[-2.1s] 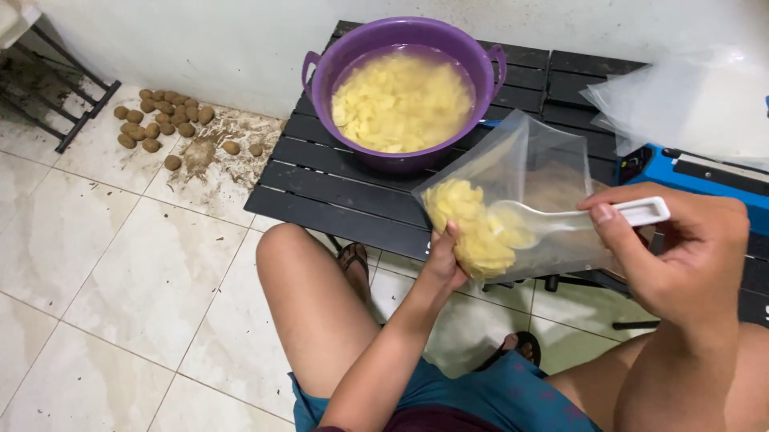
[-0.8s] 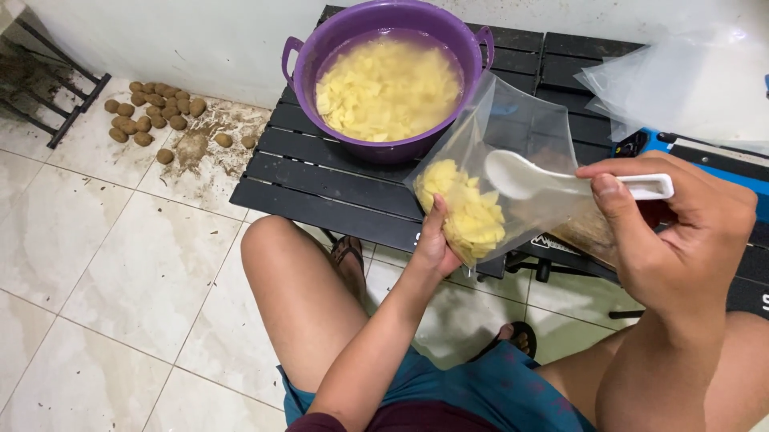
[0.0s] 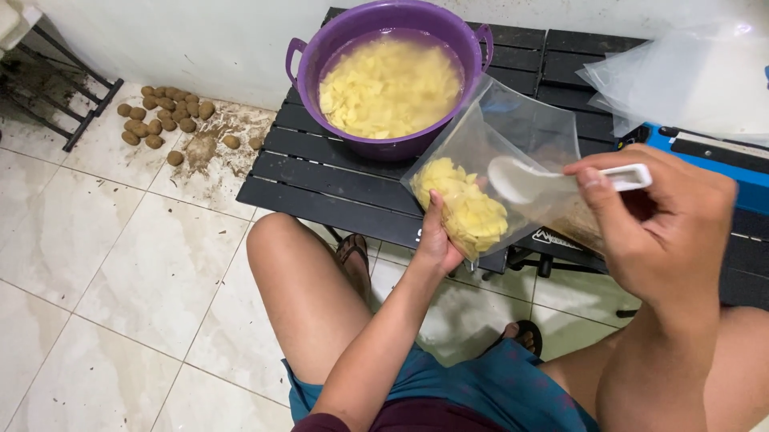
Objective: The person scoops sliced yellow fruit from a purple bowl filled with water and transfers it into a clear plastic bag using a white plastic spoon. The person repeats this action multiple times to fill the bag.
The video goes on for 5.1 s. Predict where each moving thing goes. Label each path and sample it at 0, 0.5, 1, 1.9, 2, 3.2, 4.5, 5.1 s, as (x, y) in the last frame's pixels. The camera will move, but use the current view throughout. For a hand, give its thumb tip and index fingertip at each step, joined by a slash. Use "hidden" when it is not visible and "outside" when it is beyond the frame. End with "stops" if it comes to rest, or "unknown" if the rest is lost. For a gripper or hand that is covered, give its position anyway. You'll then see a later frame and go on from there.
clear plastic bag of yellow slices: (489, 172) (488, 168) (484, 169) (484, 169) (487, 169) (487, 166) (266, 82) (262, 83)
white plastic spoon: (565, 182) (563, 190) (555, 190) (551, 179) (544, 182) (548, 176) (482, 45) (433, 46)
left hand: (433, 194)/(472, 176) (430, 195)/(475, 173) (430, 193)/(475, 168) (428, 193)/(471, 177) (431, 193)/(474, 176) (430, 193)/(473, 179) (225, 127)/(263, 94) (228, 131)/(259, 99)
right hand: (582, 164)/(570, 173) (587, 169)/(571, 178) (576, 168)/(559, 179) (569, 163)/(555, 170) (560, 167)/(546, 171) (566, 162)/(553, 166) (513, 43)/(508, 35) (469, 54)/(469, 47)

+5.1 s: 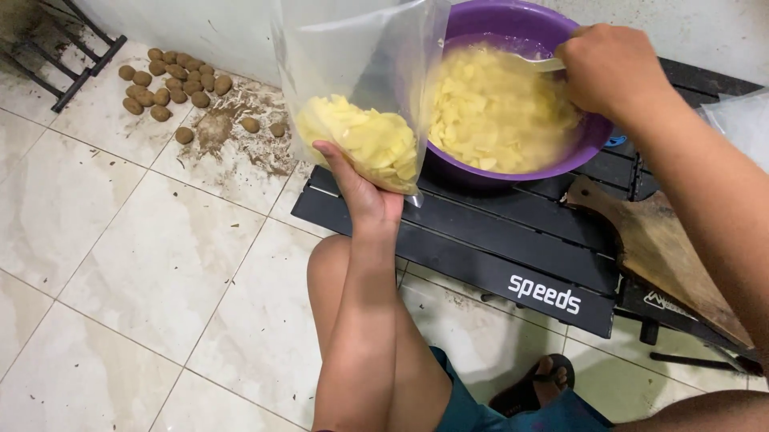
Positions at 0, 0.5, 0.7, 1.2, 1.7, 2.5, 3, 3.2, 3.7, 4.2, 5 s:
white plastic spoon: (538, 65) (526, 91) (529, 108) (561, 100) (578, 92) (581, 102) (554, 131) (556, 127) (556, 130) (552, 130) (545, 138)
small bunch of yellow fruit slices: hidden hidden hidden (522, 116) (546, 105) (547, 118) (520, 139) (522, 136) (522, 142) (515, 138) (506, 149)
right hand: (583, 82)/(583, 73) (555, 96)/(563, 96) (557, 104)/(564, 115) (600, 95)/(597, 90) (637, 80)/(630, 83) (630, 86)/(625, 85) (591, 117)/(588, 115) (597, 115)/(588, 119) (592, 121)/(585, 119) (593, 119)/(586, 123) (588, 120)/(577, 125)

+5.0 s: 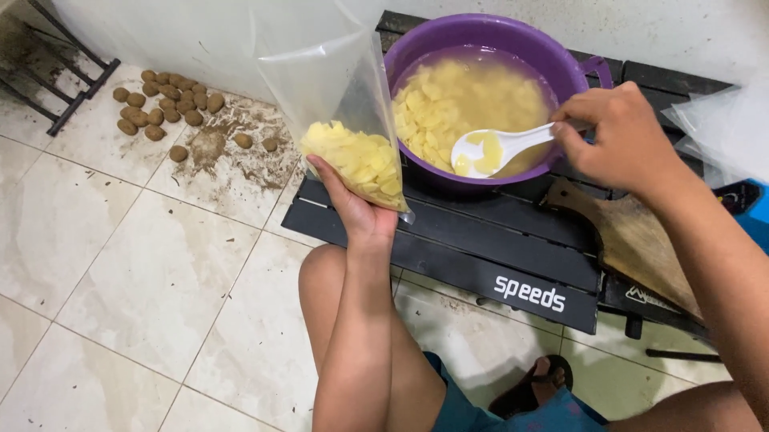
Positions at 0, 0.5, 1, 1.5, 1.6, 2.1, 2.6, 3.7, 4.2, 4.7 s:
clear plastic bag of yellow slices: (335, 110) (339, 108) (379, 112) (382, 110) (388, 109) (398, 117) (425, 121) (422, 122) (419, 123) (365, 124)
white plastic spoon: (521, 140) (511, 149) (523, 142) (533, 125) (535, 123) (605, 54) (498, 70) (474, 63) (451, 67) outside
small bunch of yellow fruit slices: (485, 152) (476, 157) (483, 151) (492, 132) (494, 131) (556, 52) (436, 93) hidden hidden hidden
left hand: (309, 159)/(328, 122) (313, 161)/(334, 124) (328, 166)/(360, 130) (331, 161)/(360, 131) (336, 159)/(364, 137) (346, 155)/(362, 138) (370, 162)/(357, 135) (362, 170)/(375, 142) (359, 169)/(378, 138) (326, 163)/(351, 136)
right hand: (559, 122)/(551, 126) (557, 133)/(548, 141) (564, 130)/(558, 134) (575, 120)/(567, 124) (582, 112)/(574, 118) (659, 52)/(644, 60) (541, 48)/(533, 49) (482, 14)/(498, 39) (446, 17)/(472, 47) outside/(755, 15)

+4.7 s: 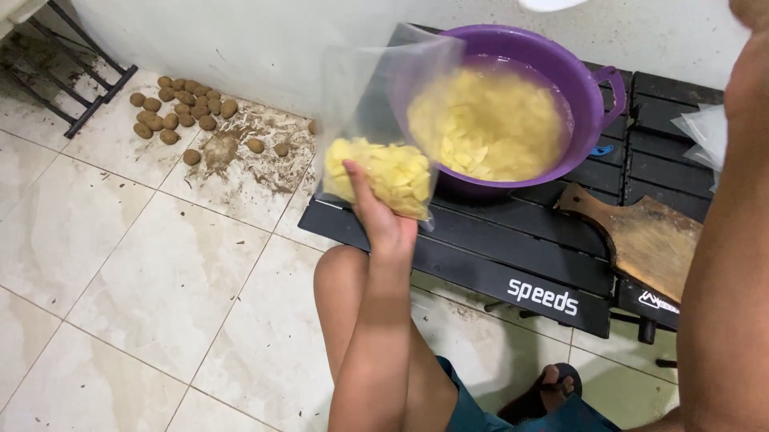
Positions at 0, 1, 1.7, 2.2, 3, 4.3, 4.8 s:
clear plastic bag of yellow slices: (383, 130) (403, 124) (407, 122) (400, 123) stops
white plastic spoon: (559, 4) (521, 99) (536, 123) (511, 147) (555, 103) (558, 102) (519, 145)
left hand: (346, 165)/(368, 141) (359, 162)/(387, 134) stops
right hand: (728, 14)/(762, 31) (546, 103)/(548, 94) (578, 116)/(577, 121) (562, 134)/(567, 151) (585, 106)/(590, 106) (611, 96)/(614, 107) (554, 130)/(557, 143)

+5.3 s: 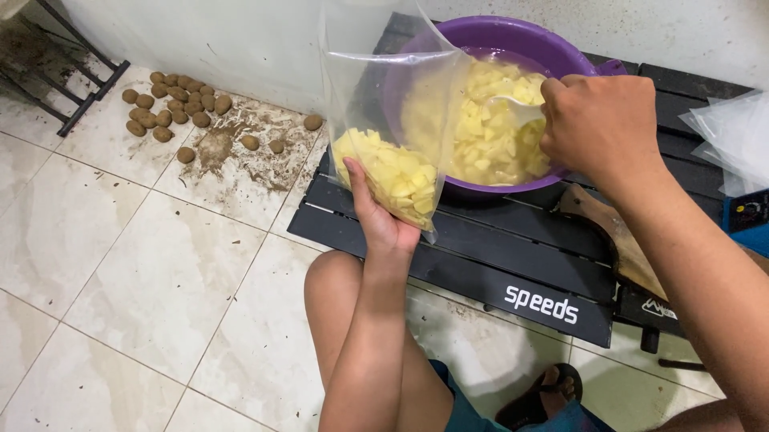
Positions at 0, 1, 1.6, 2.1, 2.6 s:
white plastic spoon: (529, 112) (538, 134) (516, 146) (510, 130) (499, 148)
left hand: (346, 164)/(373, 136) (348, 164)/(374, 133) (347, 164)/(372, 133) (346, 164)/(369, 132) (337, 152)/(369, 133)
right hand: (569, 112)/(569, 120) (580, 126)/(577, 124) (548, 139)/(548, 145) (534, 124)/(541, 126) (522, 143)/(529, 149)

